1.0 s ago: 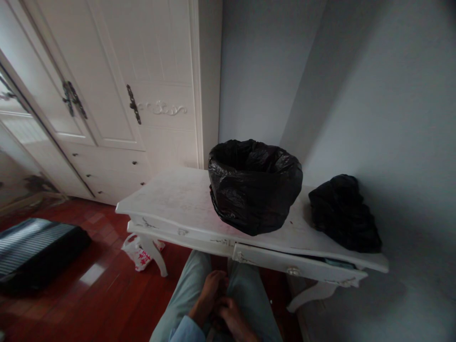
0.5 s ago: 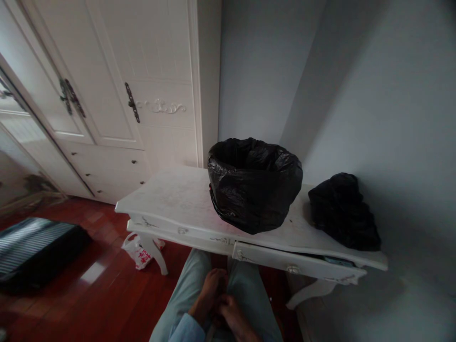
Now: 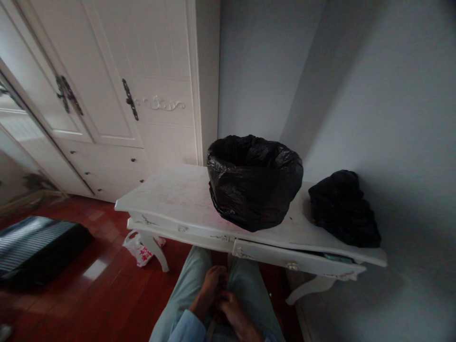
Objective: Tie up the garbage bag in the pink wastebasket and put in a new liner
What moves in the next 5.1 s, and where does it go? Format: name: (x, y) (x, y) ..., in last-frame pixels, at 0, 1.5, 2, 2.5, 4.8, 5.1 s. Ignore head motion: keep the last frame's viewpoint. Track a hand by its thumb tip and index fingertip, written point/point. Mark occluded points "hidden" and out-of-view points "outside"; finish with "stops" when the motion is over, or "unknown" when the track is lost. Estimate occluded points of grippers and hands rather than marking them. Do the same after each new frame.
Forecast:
right hand: (215, 304)/(215, 299) (213, 302)/(214, 301) (215, 304)/(214, 300) (215, 305)/(213, 301) (231, 276)/(227, 281) (248, 266)/(242, 266)

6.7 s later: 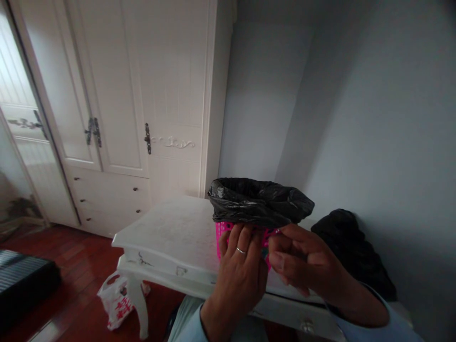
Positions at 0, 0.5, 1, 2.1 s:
black garbage bag: (259, 202) (262, 206) (252, 201) (282, 172)
left hand: (259, 254)/(262, 230) (262, 271)/(269, 250) (263, 264)/(269, 244) (277, 255)/(282, 253)
right hand: (272, 255)/(279, 261) (277, 262)/(282, 274) (279, 188)/(287, 204) (265, 85)/(264, 85)

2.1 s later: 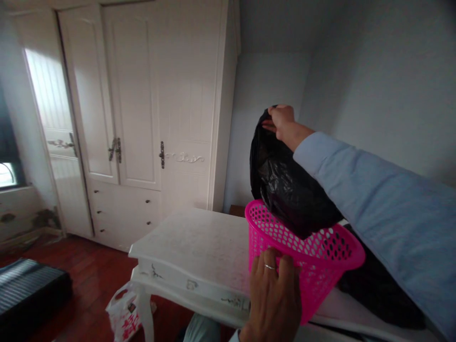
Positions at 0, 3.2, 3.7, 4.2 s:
black garbage bag: (289, 185) (200, 254) stops
black garbage bag: (378, 290) (304, 149) (290, 192) (283, 217)
right hand: (269, 110)/(268, 111) (328, 123)/(330, 112) (302, 174)/(297, 168) (289, 216)/(277, 197)

